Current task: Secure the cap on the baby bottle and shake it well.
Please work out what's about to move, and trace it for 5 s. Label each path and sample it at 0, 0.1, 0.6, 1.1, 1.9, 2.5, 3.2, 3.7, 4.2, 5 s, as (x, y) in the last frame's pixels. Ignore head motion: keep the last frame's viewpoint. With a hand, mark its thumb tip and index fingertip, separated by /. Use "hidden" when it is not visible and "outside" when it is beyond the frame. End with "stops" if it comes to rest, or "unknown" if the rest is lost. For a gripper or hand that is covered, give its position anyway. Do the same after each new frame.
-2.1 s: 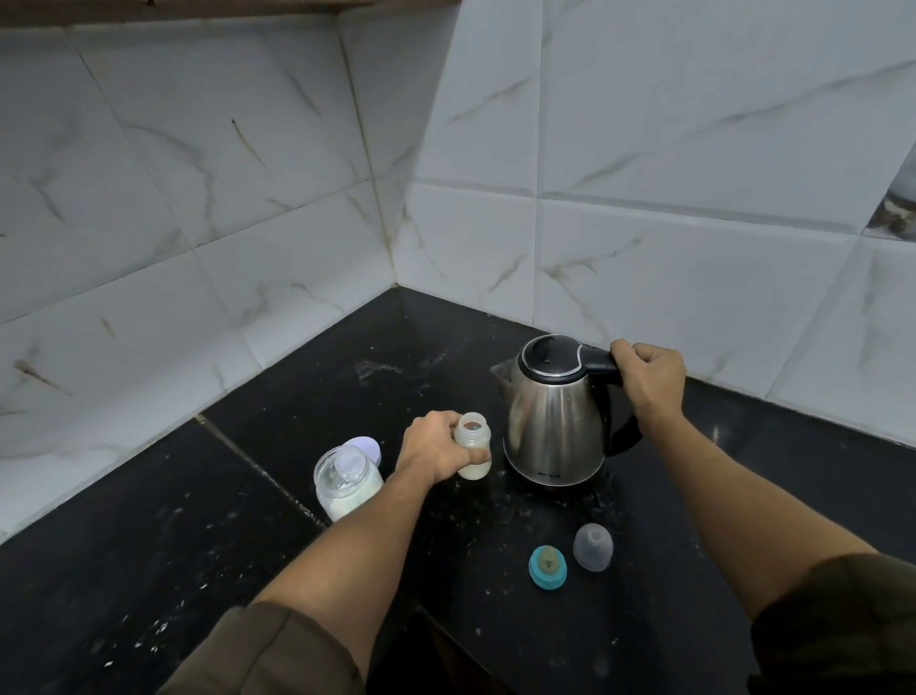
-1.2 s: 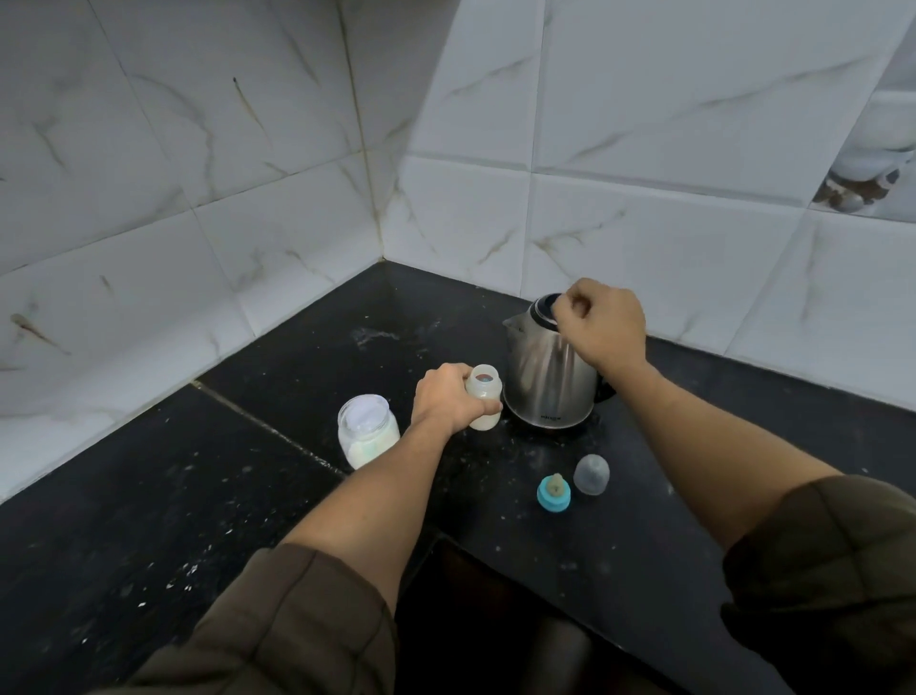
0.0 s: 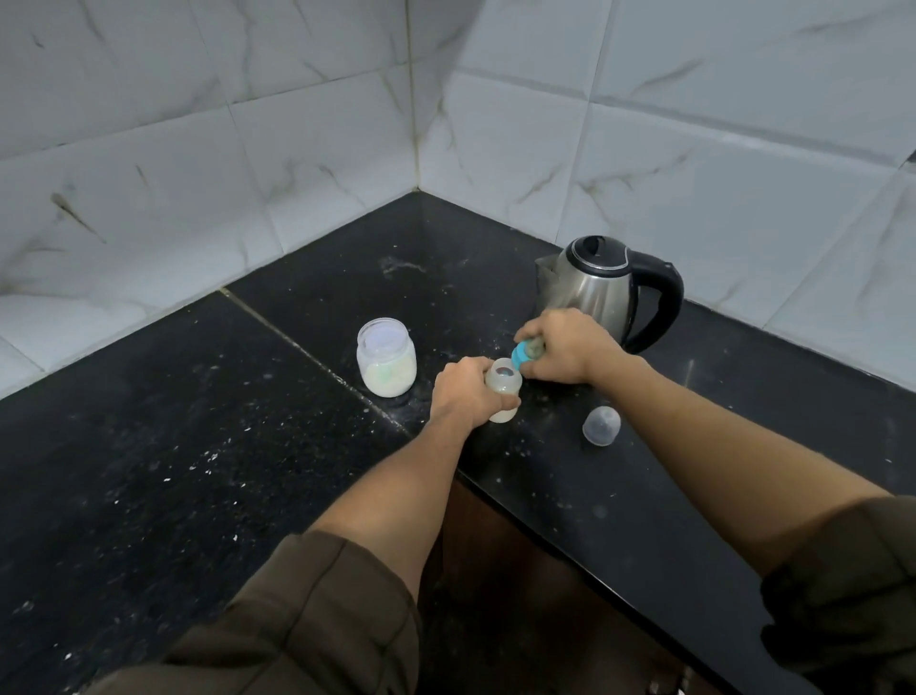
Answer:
teal bottle ring with nipple: (525, 353) (515, 348) (502, 362) (498, 361) (501, 360) (502, 360) (501, 363) (501, 366) (500, 367) (497, 359)
right hand: (520, 366)/(515, 338) (509, 367)/(507, 337) (503, 375)/(500, 353) (491, 373)/(518, 367) (482, 369)/(524, 359) (483, 371)/(534, 365) (497, 377)/(498, 352) (498, 377)/(499, 352) (500, 377)/(509, 355) (491, 363)/(515, 364)

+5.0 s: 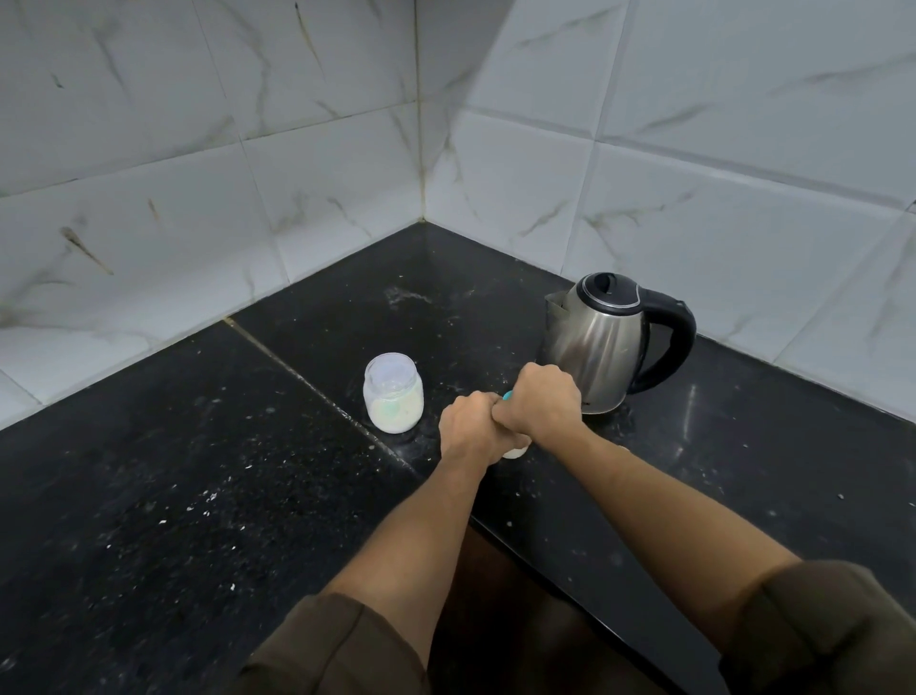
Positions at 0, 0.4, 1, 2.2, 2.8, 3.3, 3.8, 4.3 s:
clear baby bottle: (514, 447) (515, 444) (516, 437) (517, 437) (517, 441) (519, 446) (518, 401) (481, 293)
teal bottle ring with nipple: (508, 397) (511, 405) (517, 403) (517, 404) (515, 416) (510, 413) (517, 362) (491, 249)
clear dome bottle cap: (610, 472) (610, 472) (610, 472) (541, 371) (512, 396) (516, 396) (518, 340) (490, 217)
left hand: (523, 436)/(504, 422) (527, 435)/(505, 421) (528, 436)/(507, 422) (528, 438)/(501, 409) (526, 434)/(503, 417) (527, 436)/(508, 426) (535, 387)/(508, 385) (450, 240)/(451, 277)
right hand: (501, 401)/(527, 403) (508, 415)/(520, 397) (511, 421)/(533, 382) (532, 362)/(535, 341) (501, 400)/(513, 379) (501, 398)/(509, 373) (507, 405)/(526, 307) (469, 266)/(517, 193)

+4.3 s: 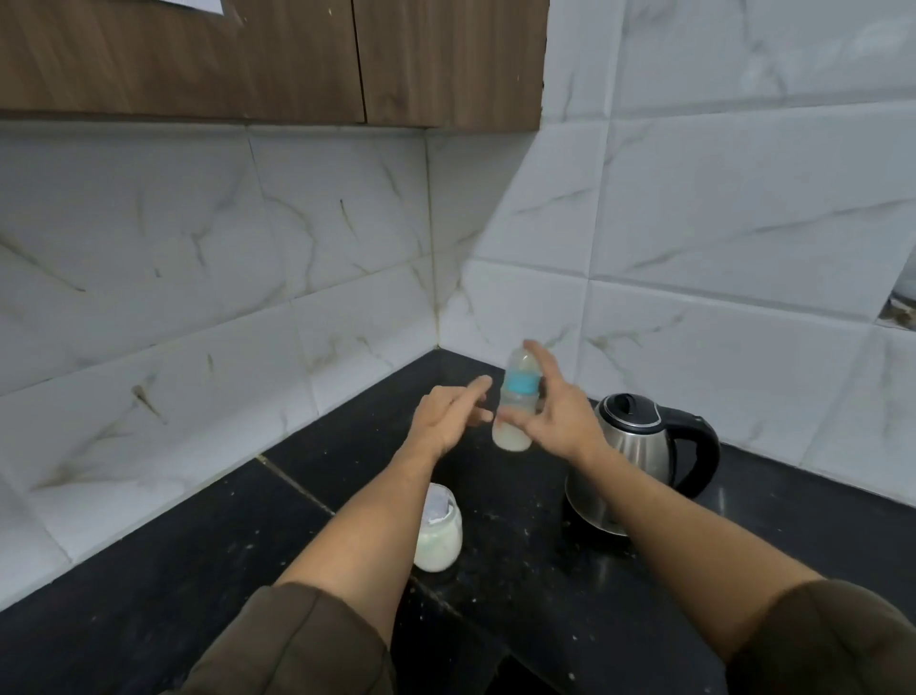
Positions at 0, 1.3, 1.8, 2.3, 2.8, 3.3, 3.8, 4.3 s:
clear baby bottle: (515, 423) (499, 397) (507, 508) (514, 507) (519, 465) (516, 524) (523, 502) (519, 550)
teal bottle ring with nipple: (521, 383) (528, 369) (503, 462) (516, 458) (537, 420) (512, 472) (539, 463) (513, 499)
clear dome bottle cap: (524, 361) (541, 363) (508, 452) (520, 442) (548, 401) (516, 452) (546, 452) (516, 482)
left hand: (485, 378)/(485, 409) (433, 406)/(433, 410) (428, 437)/(427, 439) (424, 445)/(425, 449) (426, 445)/(424, 450) (434, 447)/(432, 451) stops
right hand: (503, 398)/(538, 334) (507, 374)/(510, 373) (498, 469)/(494, 466) (505, 470)/(505, 446) (514, 461)/(526, 401) (508, 503)/(504, 439) (526, 471)/(526, 460) (511, 504)/(504, 486)

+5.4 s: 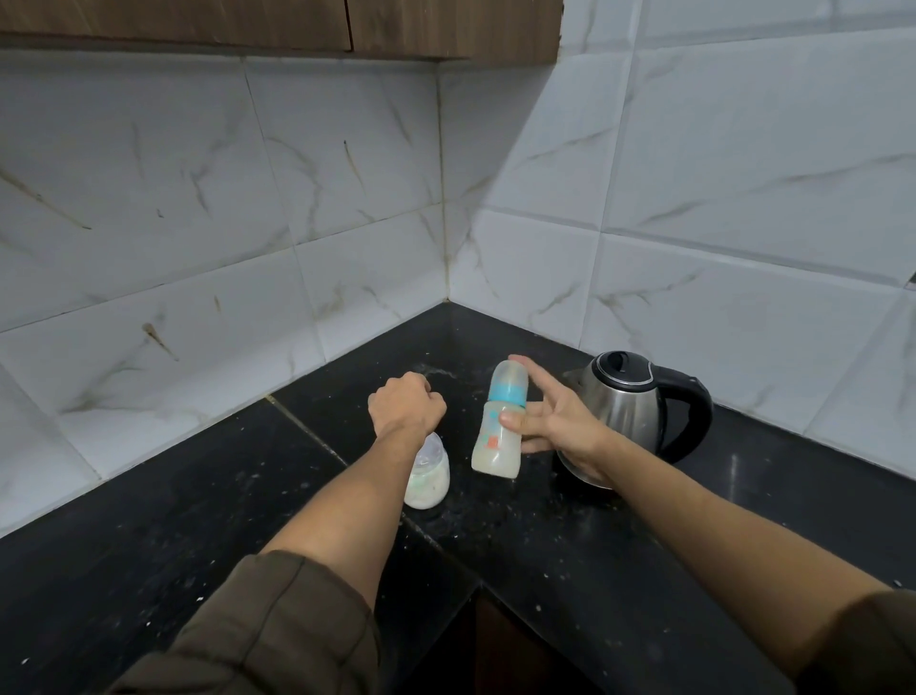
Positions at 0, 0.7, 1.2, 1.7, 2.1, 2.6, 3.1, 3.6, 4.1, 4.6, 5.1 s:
clear baby bottle: (498, 441) (500, 455) (509, 447) (508, 478) (508, 465) (508, 470) (501, 456) (508, 417) (498, 474) (504, 465) (505, 499)
teal bottle ring with nipple: (507, 393) (503, 407) (520, 403) (507, 432) (514, 424) (517, 432) (509, 408) (533, 381) (497, 424) (514, 425) (505, 453)
clear dome bottle cap: (510, 373) (504, 387) (523, 389) (509, 421) (518, 413) (521, 424) (513, 390) (543, 366) (497, 406) (518, 414) (505, 440)
right hand: (497, 415)/(512, 360) (495, 428)/(501, 380) (511, 410)/(517, 393) (504, 433)/(501, 431) (504, 427)/(506, 425) (504, 443)/(503, 444) (500, 432)/(504, 386) (506, 408)/(523, 367) (493, 444)/(490, 404) (507, 426)/(505, 425) (500, 454)/(497, 445)

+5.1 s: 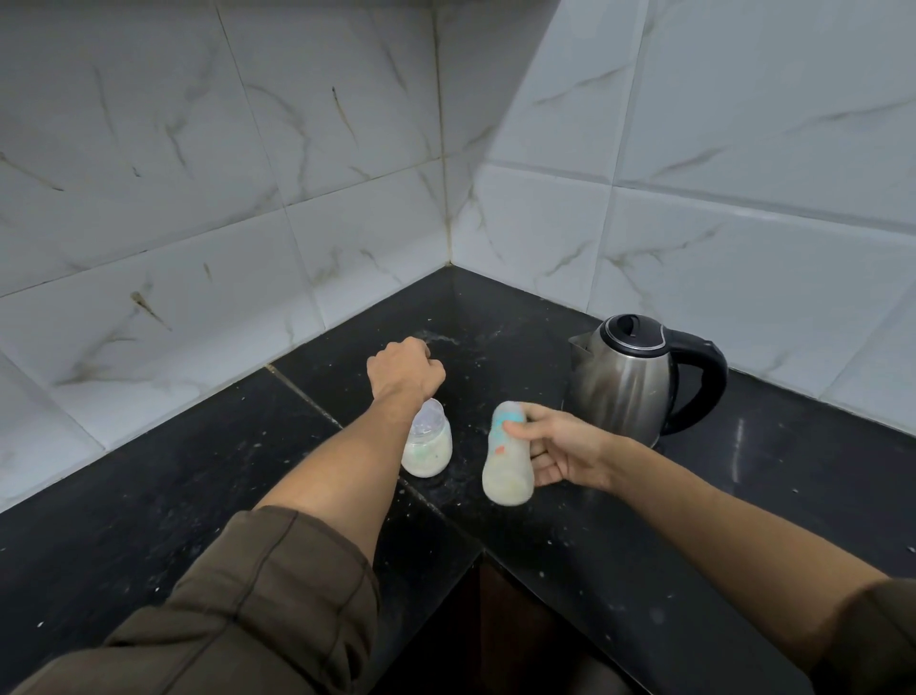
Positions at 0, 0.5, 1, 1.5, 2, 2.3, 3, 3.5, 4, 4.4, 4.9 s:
clear baby bottle: (508, 469) (506, 447) (501, 428) (501, 427) (494, 457) (501, 429) (492, 440) (497, 464) (500, 422) (498, 416) (493, 445)
teal bottle ring with nipple: (508, 421) (515, 405) (518, 382) (512, 380) (498, 406) (525, 396) (508, 402) (500, 417) (525, 388) (518, 370) (499, 396)
clear dome bottle cap: (508, 408) (517, 394) (523, 364) (517, 361) (500, 387) (530, 387) (513, 391) (503, 402) (531, 380) (525, 353) (502, 377)
right hand: (502, 423)/(500, 414) (507, 408)/(507, 400) (503, 400)/(516, 361) (503, 395)/(520, 349) (488, 424)/(495, 382) (503, 405)/(503, 398) (498, 405)/(499, 398) (498, 414)/(498, 402) (508, 395)/(511, 386) (501, 389)/(521, 349) (493, 405)/(507, 363)

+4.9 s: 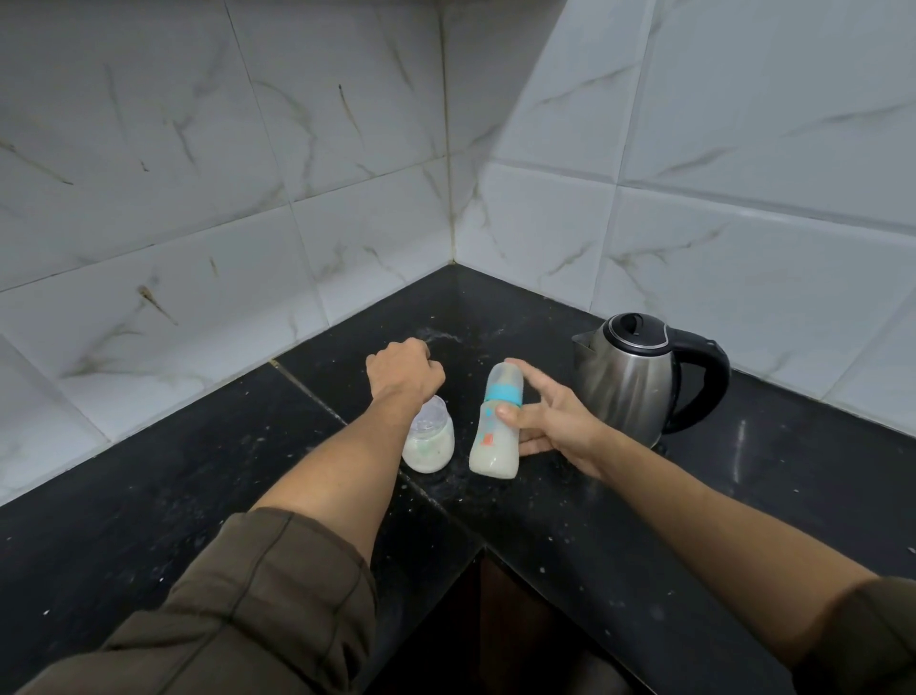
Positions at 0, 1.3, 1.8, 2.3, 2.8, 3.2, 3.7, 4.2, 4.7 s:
clear baby bottle: (495, 441) (500, 461) (498, 436) (497, 440) (492, 411) (512, 408) (502, 446) (508, 416) (497, 443)
teal bottle ring with nipple: (502, 393) (497, 414) (510, 394) (503, 388) (506, 366) (536, 372) (507, 400) (531, 384) (497, 392)
clear dome bottle cap: (505, 374) (498, 401) (515, 381) (506, 370) (512, 348) (542, 361) (508, 386) (537, 376) (498, 373)
right hand: (496, 401)/(510, 360) (494, 414)/(492, 405) (503, 395)/(505, 386) (496, 398)/(501, 367) (492, 387)/(505, 343) (515, 381)/(519, 368) (501, 404)/(500, 394) (513, 391)/(513, 387) (493, 410)/(493, 365)

